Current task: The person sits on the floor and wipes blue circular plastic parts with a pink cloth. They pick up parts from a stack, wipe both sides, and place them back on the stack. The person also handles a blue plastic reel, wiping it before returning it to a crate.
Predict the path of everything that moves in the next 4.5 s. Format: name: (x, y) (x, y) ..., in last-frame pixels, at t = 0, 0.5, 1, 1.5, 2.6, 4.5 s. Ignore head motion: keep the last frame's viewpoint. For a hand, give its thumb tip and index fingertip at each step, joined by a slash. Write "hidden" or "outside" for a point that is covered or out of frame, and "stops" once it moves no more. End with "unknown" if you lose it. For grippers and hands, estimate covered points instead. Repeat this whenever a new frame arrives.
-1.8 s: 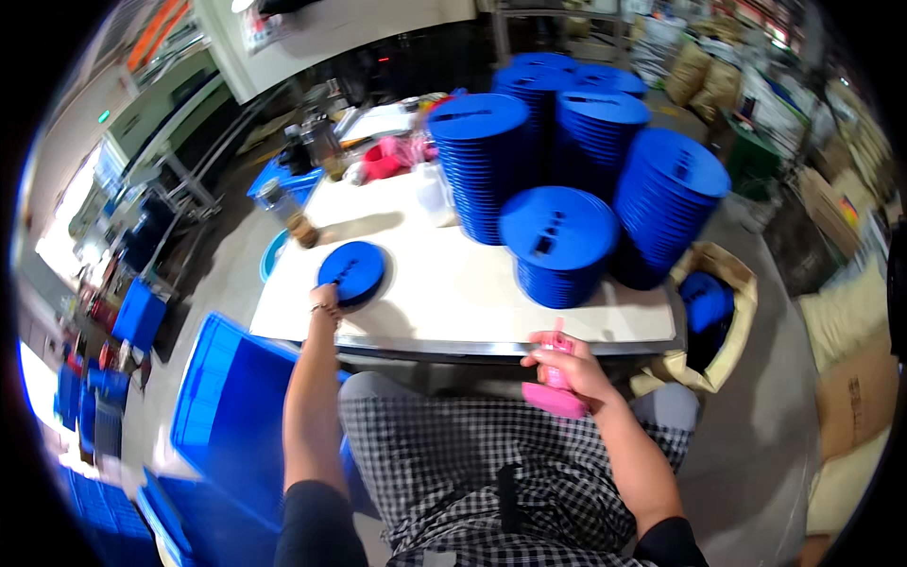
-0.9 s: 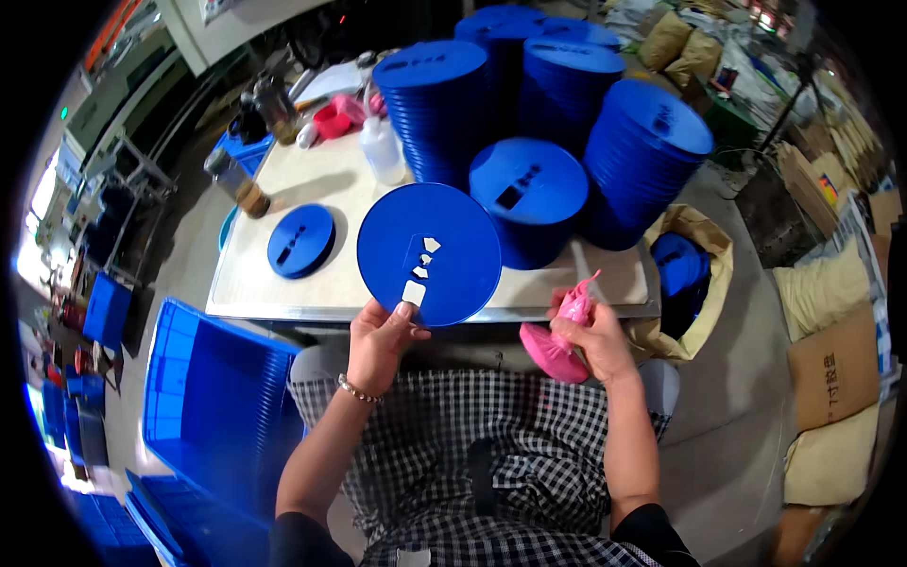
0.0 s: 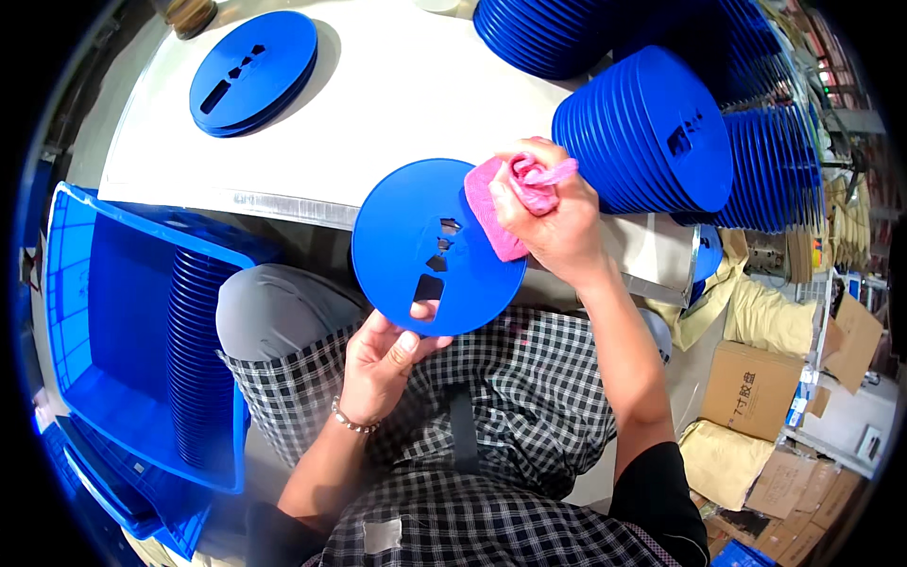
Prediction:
pink cloth bundle: (507, 198) (479, 164) (403, 209) (434, 218) (580, 348) (561, 320)
blue plastic reel: (441, 247) (450, 239) (470, 256) (462, 251) (437, 238) (444, 230)
left hand: (412, 329)/(423, 310) (427, 322)/(434, 304) (424, 321)/(435, 307) (415, 319)/(426, 304) (390, 311)/(402, 297) (391, 322)/(406, 305)
right hand: (498, 191)/(512, 156) (458, 164)/(465, 135) (389, 221)/(382, 191) (407, 258)/(404, 225) (587, 357)/(575, 340) (563, 289)/(548, 275)

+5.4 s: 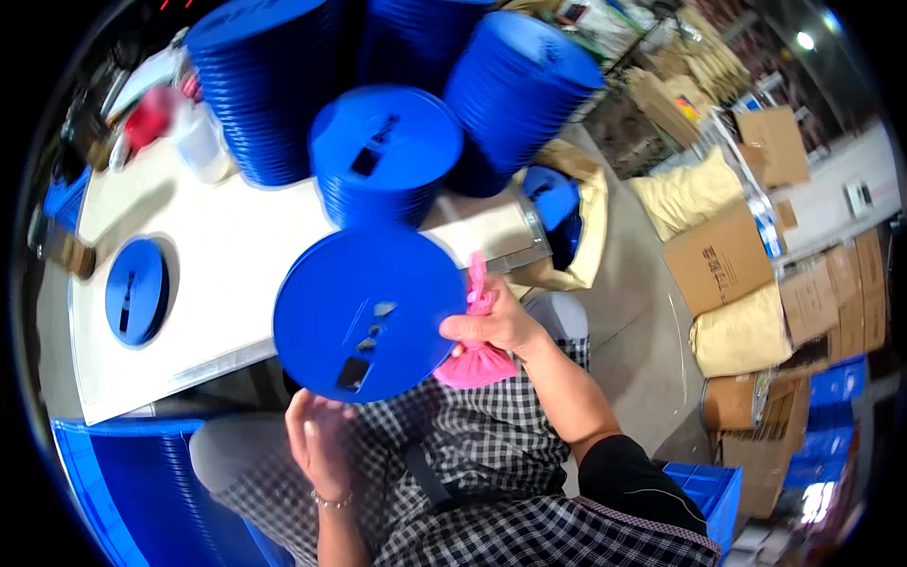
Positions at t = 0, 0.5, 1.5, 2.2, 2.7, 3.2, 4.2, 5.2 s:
pink cloth bundle: (475, 354) (531, 311) (478, 270) (414, 282) (426, 321) (543, 289) (542, 266) (421, 267)
blue plastic reel: (370, 312) (553, 203) (553, 203) (553, 203) (553, 203) hidden hidden hidden
blue plastic reel: (385, 136) (385, 136) (388, 141) (290, 340) (290, 331) (444, 222) hidden hidden
blue plastic reel: hidden hidden hidden (357, 153) (357, 153) (357, 153) (314, 261) (318, 317)
left hand: (310, 419)/(309, 388) (253, 272)/(253, 249) (296, 189)/(299, 182) (249, 363)/(274, 365) (277, 372)/(274, 362) (282, 352)/(286, 320) (281, 306)/(292, 311) (310, 350)/(320, 358)
right hand: (444, 326)/(438, 309) (542, 257)/(533, 262) (474, 222)/(479, 218) (419, 282)/(404, 219) (382, 290)/(383, 276) (539, 238)/(535, 216) (554, 200)/(539, 198) (425, 225)/(421, 222)

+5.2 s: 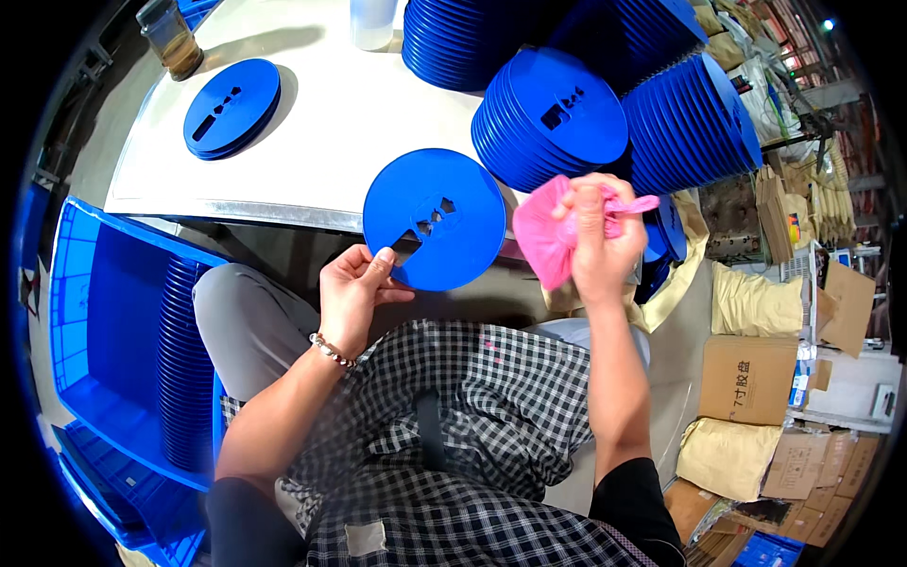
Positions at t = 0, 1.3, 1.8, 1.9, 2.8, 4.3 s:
pink cloth bundle: (556, 227) (434, 200) (444, 296) (455, 361) (487, 313) (528, 307)
blue plastic reel: (434, 220) (424, 259) (391, 222) (388, 197) (410, 195) (460, 202)
left hand: (389, 250)/(394, 263) (374, 274)/(388, 277) (342, 252)/(356, 253) (330, 245)/(346, 243) (331, 249)/(348, 246) (369, 244)/(389, 248)
right hand: (582, 191)/(576, 187) (418, 167)/(429, 167) (410, 350)/(427, 339) (416, 385)/(426, 368) (483, 267)/(483, 258) (527, 260)/(527, 259)

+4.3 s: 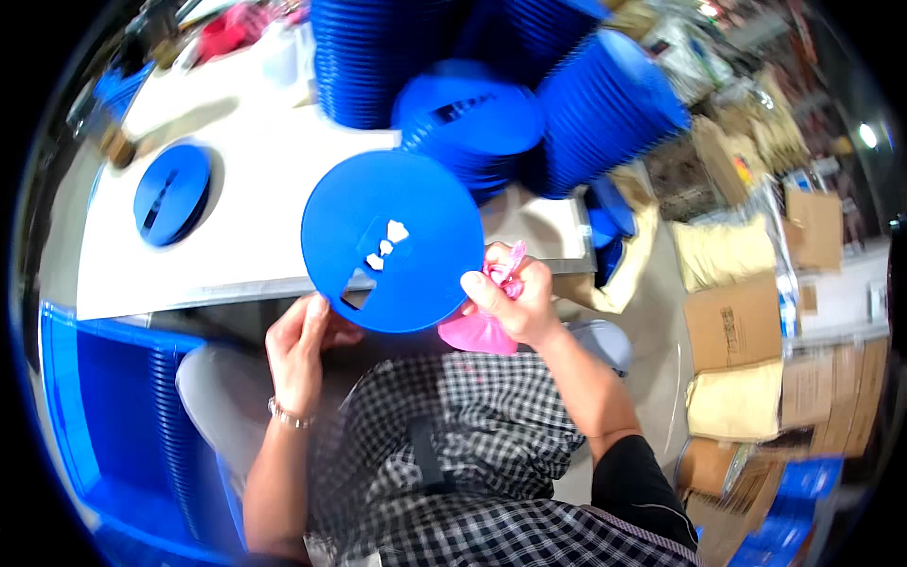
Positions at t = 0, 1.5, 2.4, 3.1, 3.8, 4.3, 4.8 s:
pink cloth bundle: (479, 323) (548, 284) (368, 232) (382, 245) (400, 215) (459, 336) (449, 328)
blue plastic reel: (393, 241) (612, 216) stops
blue plastic reel: (469, 109) (401, 209) (366, 288) (367, 302) (403, 303) (309, 259) (329, 256)
left hand: (320, 300)/(341, 298) (320, 231)/(312, 231) (350, 330)/(360, 331) (336, 338)/(346, 336) (353, 335)/(367, 332) (287, 322)/(298, 308) (294, 329)/(306, 310)
right hand: (467, 281)/(468, 279) (568, 219)/(554, 221) (351, 195)/(360, 191) (358, 213)/(370, 206) (329, 237)/(338, 224) (410, 353)/(421, 340) (432, 285)/(426, 273)

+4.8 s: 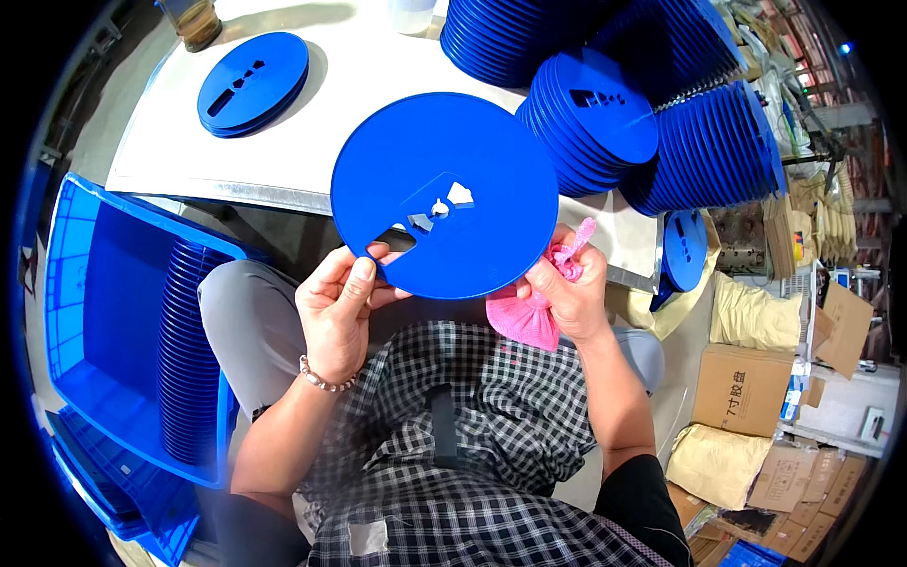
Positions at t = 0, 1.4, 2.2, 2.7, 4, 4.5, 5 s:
pink cloth bundle: (530, 308) (539, 306) (560, 290) (553, 298) (559, 305) stops
blue plastic reel: (444, 196) (446, 198) (445, 218) (452, 225) (453, 229) (457, 226) (466, 228)
left hand: (363, 260)/(381, 244) (365, 264)/(381, 247) (376, 266)/(389, 256) (379, 265)/(392, 256) (376, 264)/(391, 258) (381, 266)/(394, 256) (385, 269)/(398, 255)
right hand: (527, 260)/(523, 245) (542, 257)/(532, 227) (531, 236)/(548, 226) (534, 247)/(550, 258) (550, 250)/(553, 256) (557, 258)/(560, 256) (565, 253)/(556, 248)

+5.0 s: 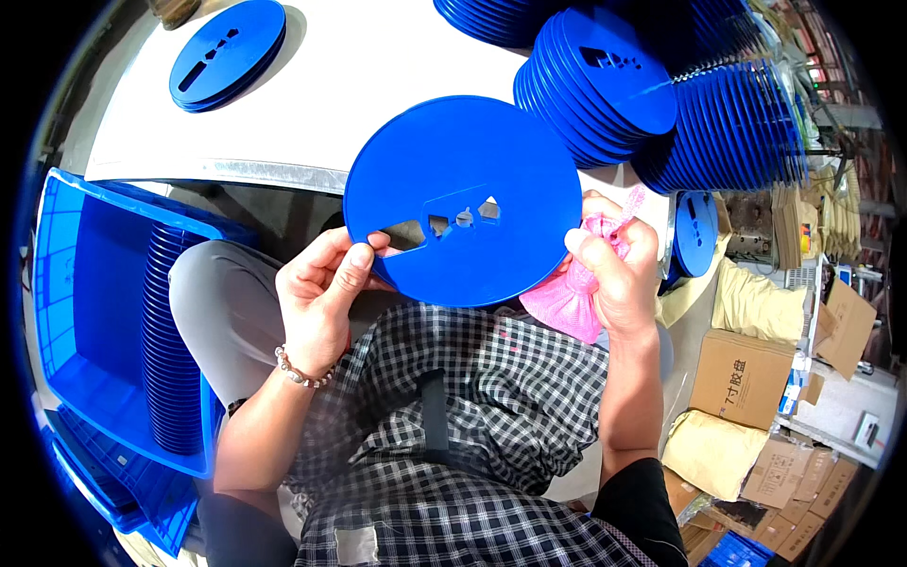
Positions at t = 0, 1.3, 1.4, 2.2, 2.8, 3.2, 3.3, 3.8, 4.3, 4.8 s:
pink cloth bundle: (570, 293) (510, 315) (517, 318) (495, 316) (553, 183) (495, 226) (446, 234) (458, 220) (463, 199) (364, 181)
blue plastic reel: (462, 201) (688, 268) stops
blue plastic reel: (619, 67) (619, 67) (619, 67) (468, 85) (441, 198) (443, 202) (448, 199) (406, 233) (421, 230) (428, 221)
left hand: (364, 249)/(380, 234) (618, 195)/(616, 174) (597, 178)/(598, 157) (384, 100)/(377, 104) (369, 245)/(393, 229) (374, 235)/(395, 226) (387, 238)/(405, 225) (341, 236)/(350, 238) (352, 230)/(362, 232) (354, 226)/(365, 210)
right hand: (575, 234)/(564, 227) (456, 337)/(453, 318) (463, 341)/(460, 315) (491, 306)/(498, 267) (546, 206)/(578, 166) (492, 242)/(501, 204) (448, 255)/(457, 213) (456, 236)/(474, 198) (454, 211)/(477, 181) (379, 186)/(392, 158)

